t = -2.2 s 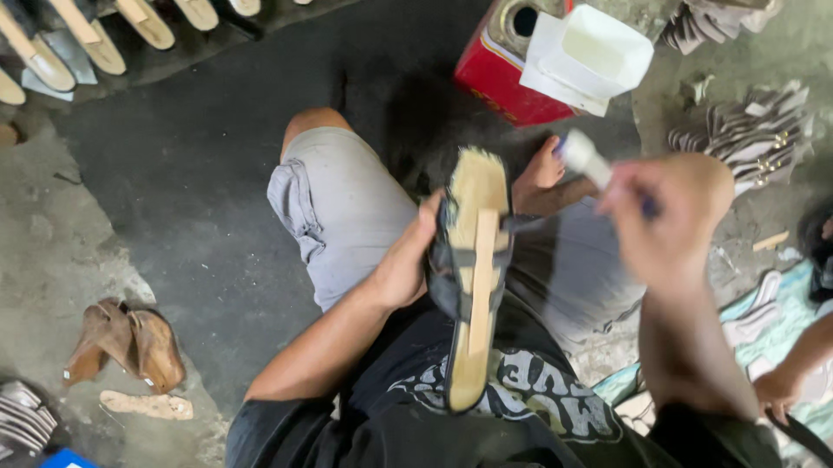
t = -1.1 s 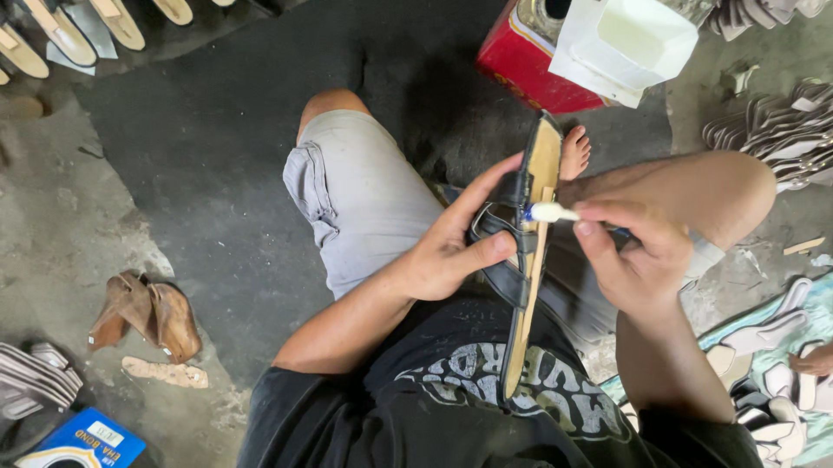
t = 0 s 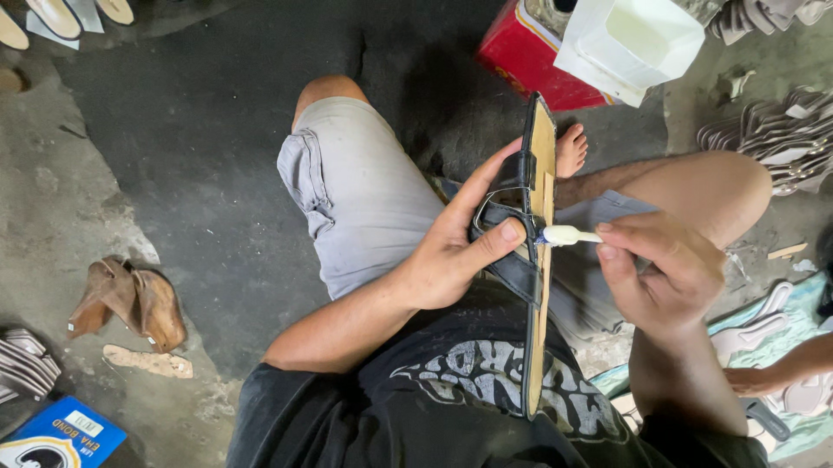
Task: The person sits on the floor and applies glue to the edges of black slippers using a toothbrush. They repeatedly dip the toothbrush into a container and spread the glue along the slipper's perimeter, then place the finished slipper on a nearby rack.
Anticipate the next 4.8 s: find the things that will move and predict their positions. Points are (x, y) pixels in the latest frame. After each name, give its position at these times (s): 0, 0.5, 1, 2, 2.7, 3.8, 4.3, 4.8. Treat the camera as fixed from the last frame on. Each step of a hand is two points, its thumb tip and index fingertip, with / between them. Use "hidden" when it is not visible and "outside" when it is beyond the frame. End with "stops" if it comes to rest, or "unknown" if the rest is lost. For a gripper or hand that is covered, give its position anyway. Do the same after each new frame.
white and blue toothbrush: (596, 238) (596, 246) (555, 270) (703, 99) (581, 210) (574, 228) (567, 311) (643, 242)
black slipper with tan sole: (531, 252) (539, 261) (490, 206) (494, 153) (527, 176) (516, 159) (492, 133) (572, 189)
left hand: (520, 231)/(516, 152) (522, 242)/(523, 160) (460, 197)/(475, 128) (471, 170)/(484, 158) (505, 207)/(517, 191) (497, 199)/(506, 185) (477, 158)/(487, 150) (535, 200)/(542, 159)
right hand: (607, 237)/(614, 232) (598, 247)/(606, 241) (571, 268)/(579, 264) (714, 104)/(714, 97) (585, 208)/(594, 206) (582, 228)/(590, 224) (539, 284)/(573, 269) (605, 217)/(634, 211)

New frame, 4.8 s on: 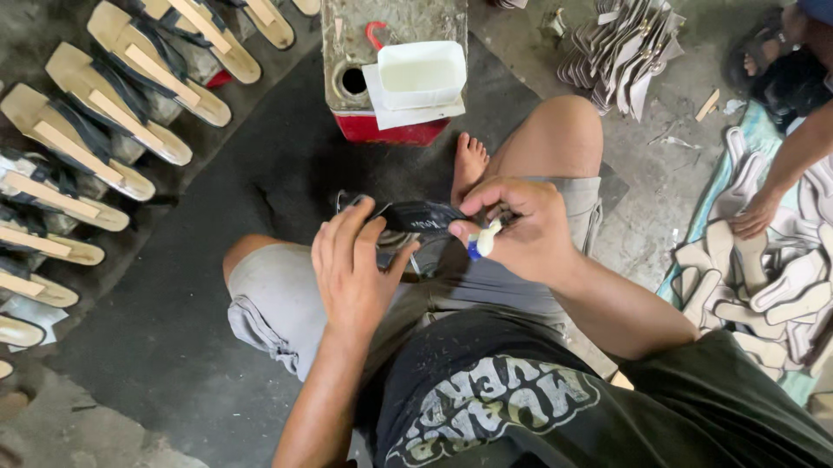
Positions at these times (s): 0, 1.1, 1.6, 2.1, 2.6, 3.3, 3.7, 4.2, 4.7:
white and blue toothbrush: (495, 229) (491, 119) (447, 242) (454, 275) (450, 252) (447, 198) (454, 223) (459, 260) (460, 249)
black slipper with tan sole: (419, 224) (365, 228) (385, 231) (375, 227) (404, 247) (409, 275) (395, 276) (386, 268) (387, 271)
left hand: (409, 243)/(378, 219) (384, 247)/(348, 251) (396, 249)/(376, 263) (395, 246)/(365, 241) (420, 278)/(383, 240) (407, 321)/(383, 234) (394, 314)/(365, 226) (381, 296)/(343, 220) (379, 292)/(346, 220)
right hand: (455, 229)/(472, 211) (502, 125)/(501, 115) (451, 250)/(446, 238) (456, 275)/(454, 265) (453, 256)/(453, 244) (449, 204)/(449, 190) (458, 226)/(461, 218) (460, 254)/(462, 246) (462, 248)/(464, 242)

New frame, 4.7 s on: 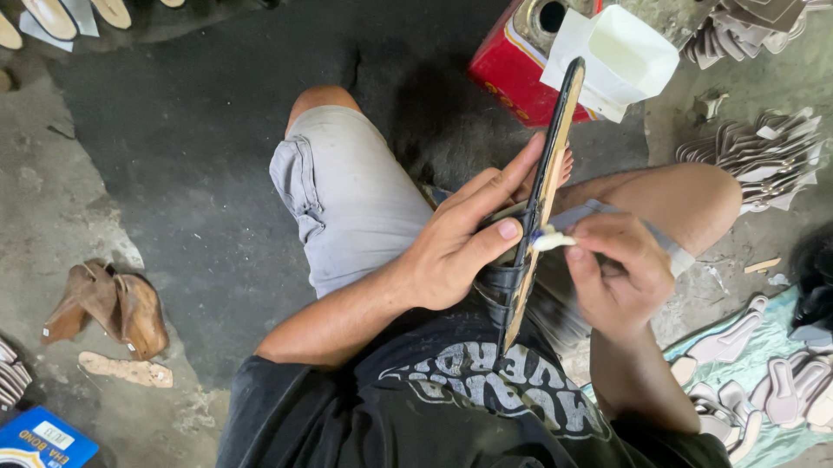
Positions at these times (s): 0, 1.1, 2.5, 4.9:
white and blue toothbrush: (573, 241) (565, 264) (552, 276) (791, 18)
black slipper with tan sole: (535, 214) (528, 200) (520, 189) hidden
left hand: (518, 228)/(525, 142) (510, 208)/(511, 132) (491, 208)/(490, 131) unknown
right hand: (573, 240)/(584, 237) (566, 265)/(575, 258) (555, 272)/(562, 265) (745, 17)/(750, 19)

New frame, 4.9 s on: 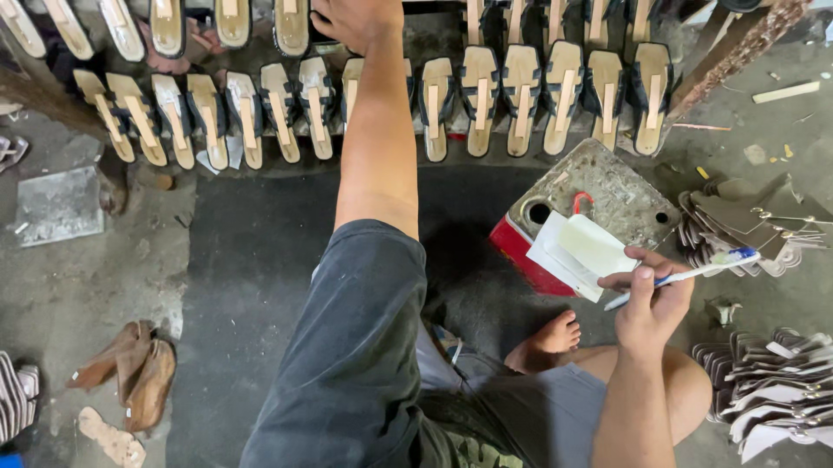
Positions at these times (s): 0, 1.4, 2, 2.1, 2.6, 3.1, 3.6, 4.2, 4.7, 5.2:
white and blue toothbrush: (682, 276) (676, 276) (579, 338) (558, 360) (610, 267) (613, 319) (498, 372) (499, 378) (497, 384) (502, 379)
black slipper with tan sole: hidden hidden (514, 263) (480, 303) (457, 352) (438, 309) (470, 322) (468, 330) (470, 353) (464, 367)
right hand: (646, 269)/(657, 269) (627, 272)/(641, 276) (511, 359)/(555, 347) (496, 387)/(537, 372) (613, 277)/(611, 268) (620, 325)/(621, 314) (501, 377)/(504, 367) (503, 386)/(506, 378) (499, 389)/(504, 382) (505, 388)/(511, 381)

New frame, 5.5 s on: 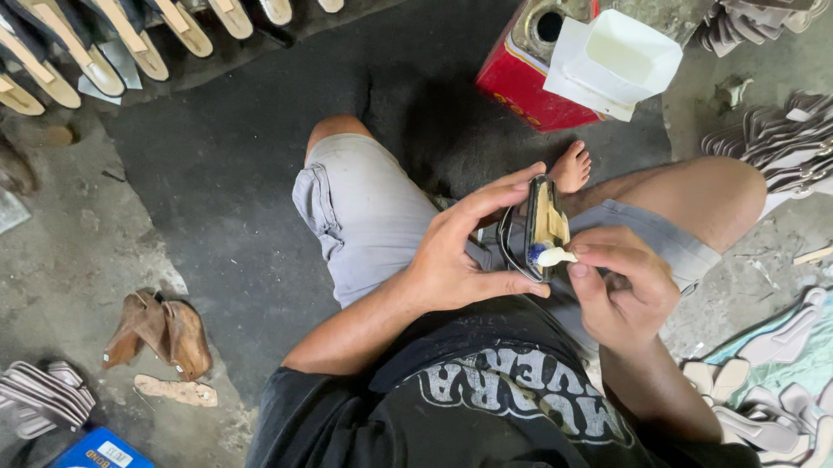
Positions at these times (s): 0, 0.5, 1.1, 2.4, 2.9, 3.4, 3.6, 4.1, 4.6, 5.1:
white and blue toothbrush: (573, 257) (589, 248) (592, 252) (597, 249) (584, 237) (664, 108) (647, 54) (643, 139) (573, 227) (576, 240)
black slipper with tan sole: (538, 229) (544, 259) (545, 279) (521, 281) (528, 278) (485, 219) (482, 227) (508, 235) (523, 260) (517, 262)
left hand: (536, 295)/(521, 195) (535, 315)/(537, 194) (531, 320)/(544, 199) (507, 234)/(532, 167) (494, 230)/(529, 180) (448, 165)/(474, 151) (455, 184)/(459, 152) (493, 218)/(484, 144) (514, 249)/(507, 168) (503, 237)/(495, 163)
right hand: (576, 258)/(587, 250) (594, 247)/(606, 240) (596, 248)/(609, 240) (605, 242)/(612, 234) (597, 226)/(602, 219) (663, 125)/(664, 115) (654, 60)/(651, 59) (653, 149)/(655, 139) (576, 226)/(584, 217) (587, 237)/(592, 231)

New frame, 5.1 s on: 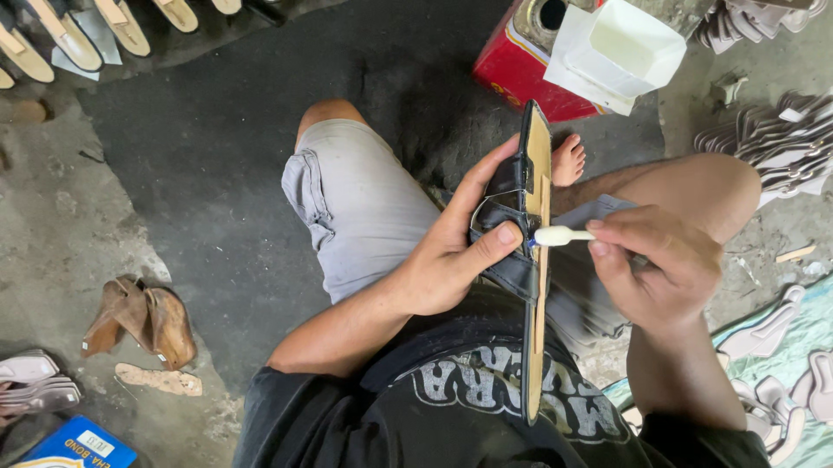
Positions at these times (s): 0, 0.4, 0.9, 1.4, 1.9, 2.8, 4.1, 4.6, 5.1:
white and blue toothbrush: (587, 235) (595, 236) (575, 264) (586, 235) (581, 267) (596, 281) (689, 172) (657, 38) (610, 193)
black slipper with tan sole: (528, 257) (531, 261) (522, 248) (531, 255) (528, 250) (516, 219) (562, 158) (491, 159) (501, 163)
left hand: (516, 231)/(509, 151) (522, 234)/(516, 153) (496, 228)/(490, 139) (510, 277)/(500, 150) (520, 284)/(502, 150) (518, 257)/(475, 134) (547, 188)/(541, 128) (503, 200)/(467, 135) (501, 197)/(478, 187)
right hand: (598, 233)/(604, 227) (606, 233)/(612, 227) (584, 257)/(589, 245) (590, 235)/(602, 229) (590, 261)/(601, 256) (606, 270)/(613, 263) (639, 173)/(654, 163) (664, 53)/(661, 46) (613, 197)/(615, 178)

